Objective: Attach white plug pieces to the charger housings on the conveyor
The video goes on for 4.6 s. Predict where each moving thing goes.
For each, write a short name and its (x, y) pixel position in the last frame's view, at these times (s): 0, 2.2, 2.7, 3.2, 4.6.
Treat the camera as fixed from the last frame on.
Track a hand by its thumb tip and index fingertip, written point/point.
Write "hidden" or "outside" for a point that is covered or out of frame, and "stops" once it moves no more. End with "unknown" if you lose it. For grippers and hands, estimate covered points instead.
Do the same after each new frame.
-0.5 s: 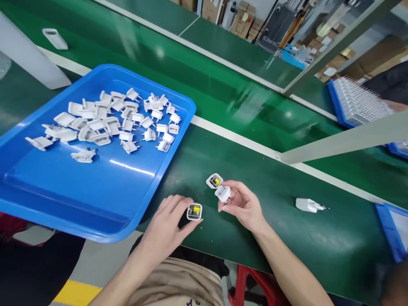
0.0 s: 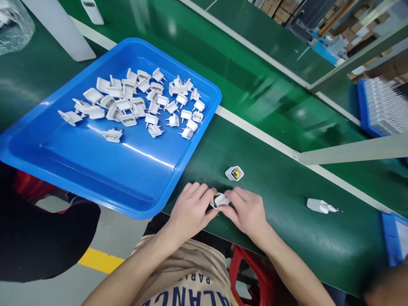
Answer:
white two-pin plug piece: (222, 201) hidden (315, 194) stops
white charger housing: (215, 201) hidden (304, 193) stops
white two-pin plug piece: (112, 135) (113, 135) (192, 170) (273, 207) (247, 192)
white charger housing: (234, 173) (234, 173) (234, 179) (271, 192) (230, 195)
left hand: (220, 202)/(216, 194) (107, 139)/(108, 134) unknown

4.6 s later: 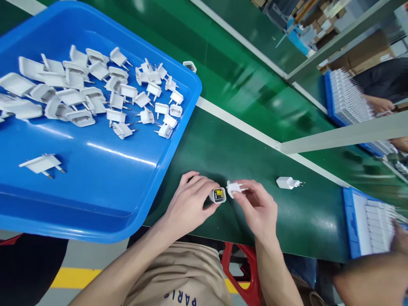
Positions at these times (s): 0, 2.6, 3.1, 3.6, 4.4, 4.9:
white two-pin plug piece: (235, 189) (307, 180) (307, 180) (282, 203) (263, 233) (241, 223)
white charger housing: (218, 196) (295, 179) (295, 179) (264, 199) (237, 221) (220, 218)
white charger housing: hidden (235, 128) (227, 184) stops
right hand: (232, 191)/(233, 184) (232, 131)/(237, 118) (331, 179)/(340, 172) (285, 205)/(283, 199) (263, 238)/(264, 226) (245, 224)/(244, 220)

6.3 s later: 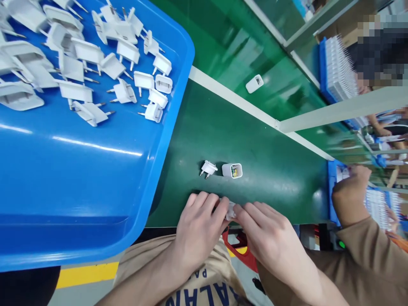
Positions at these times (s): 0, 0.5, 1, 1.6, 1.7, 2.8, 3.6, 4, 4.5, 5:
white two-pin plug piece: (232, 211) (235, 213) (233, 213) (228, 209) (225, 204) hidden (311, 167) stops
white charger housing: (228, 210) (231, 213) (230, 214) (222, 209) (218, 201) hidden (301, 166) stops
white two-pin plug piece: (208, 168) (208, 168) (208, 168) (208, 168) (208, 168) (213, 173) (278, 227) (292, 205) (274, 212) (262, 206)
white charger housing: (232, 171) (232, 171) (232, 171) (232, 171) (232, 171) (232, 171) (232, 171) (257, 192) (252, 204) (252, 205)
left hand: (228, 209)/(227, 200) (225, 210)/(226, 200) (227, 209)/(226, 201) (229, 209)/(227, 202) (230, 214)/(228, 202) (215, 173)/(214, 163) (264, 226)/(267, 206) (253, 194)/(261, 187) (246, 208)/(253, 200) (250, 207)/(253, 200)
right hand: (246, 215)/(237, 221) (243, 218)/(235, 216) (242, 215)/(233, 218) (242, 214)/(230, 216) (245, 209)/(237, 212) unknown

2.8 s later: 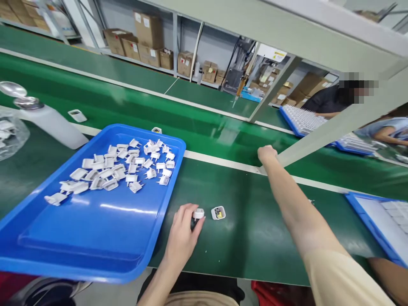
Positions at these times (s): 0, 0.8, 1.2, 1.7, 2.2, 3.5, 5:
white two-pin plug piece: (198, 213) (255, 260) (268, 241) (253, 251) (245, 248) hidden (289, 212)
white charger housing: (218, 212) (218, 212) (246, 232) (242, 247) (240, 248) hidden (282, 212)
white charger housing: (219, 212) (219, 212) (219, 212) (219, 212) (219, 212) (201, 230) (208, 238)
white charger housing: (157, 130) (157, 130) (157, 130) (157, 130) (157, 130) (213, 149) (202, 179)
left hand: (199, 214)/(198, 206) (246, 262)/(244, 240) (241, 234)/(247, 226) (240, 251)/(242, 241) (243, 249)/(242, 240) (193, 241)/(196, 231) (203, 238)/(196, 233)

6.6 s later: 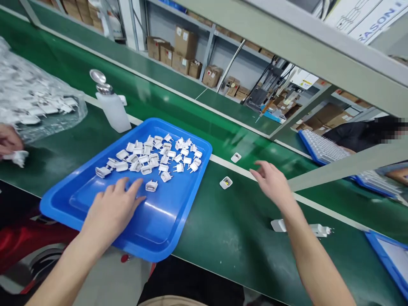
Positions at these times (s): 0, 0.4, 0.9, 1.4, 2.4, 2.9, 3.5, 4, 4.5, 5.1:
white two-pin plug piece: (250, 232) (266, 229) (286, 225) stops
white charger housing: (226, 183) (226, 183) (226, 183) (226, 183) (226, 183) (226, 183) (226, 183) (225, 182) (231, 222) (234, 233)
white two-pin plug piece: (166, 177) (166, 177) (166, 177) (166, 177) (166, 177) (166, 177) (166, 177) (168, 180) (233, 237) (248, 231)
white charger housing: (236, 157) (243, 165) (236, 210) (239, 217) (227, 230) (228, 233) (231, 222) (271, 211) stops
white two-pin plug piece: (151, 186) (153, 185) (220, 228) (245, 218) (234, 232) (232, 234) (236, 222) (279, 211) stops
left hand: (140, 191)/(140, 181) (149, 195)/(151, 184) (213, 232)/(219, 226) (234, 220)/(239, 214) (226, 230)/(226, 224) (226, 229)/(226, 224) (226, 233)/(225, 220) (166, 184)/(169, 182) (230, 240)/(233, 234) (231, 230)/(233, 222)
right hand: (250, 170)/(253, 166) (234, 164)/(236, 163) (238, 222)/(231, 211) (251, 212)/(249, 213) (233, 227)/(230, 225) (230, 224)/(225, 225) (237, 219)/(237, 223) (230, 183)/(231, 175) (246, 236)/(238, 218) (247, 227)/(246, 226)

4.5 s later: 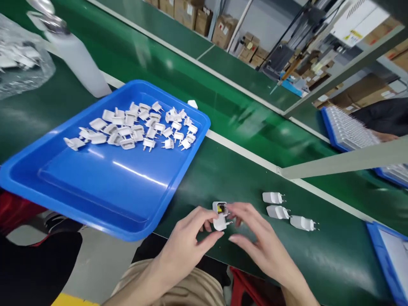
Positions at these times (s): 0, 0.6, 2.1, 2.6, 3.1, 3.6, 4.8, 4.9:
white charger housing: (220, 207) (224, 216) (222, 215) (223, 215) (243, 198) (251, 195) stops
white two-pin plug piece: (220, 223) (238, 217) (226, 218) (227, 218) (250, 198) (256, 195) stops
white charger housing: (193, 104) (193, 104) (193, 104) (193, 104) (193, 104) (248, 138) (209, 214) (207, 216)
white two-pin plug piece: hidden hidden hidden hidden (111, 157) hidden (212, 235) (223, 233)
left hand: (215, 228)/(218, 222) (220, 214)/(224, 207) (217, 215)/(216, 216) (215, 211)/(215, 217) (221, 219)/(218, 207) (133, 172)/(131, 157) (231, 237)/(227, 212) (226, 226)/(229, 204)
right hand: (233, 226)/(226, 206) (237, 214)/(236, 214) (222, 215)/(222, 213) (220, 212)/(220, 214) (243, 195)/(247, 199) (255, 136)/(264, 134) (250, 240)/(252, 230) (255, 231)/(258, 220)

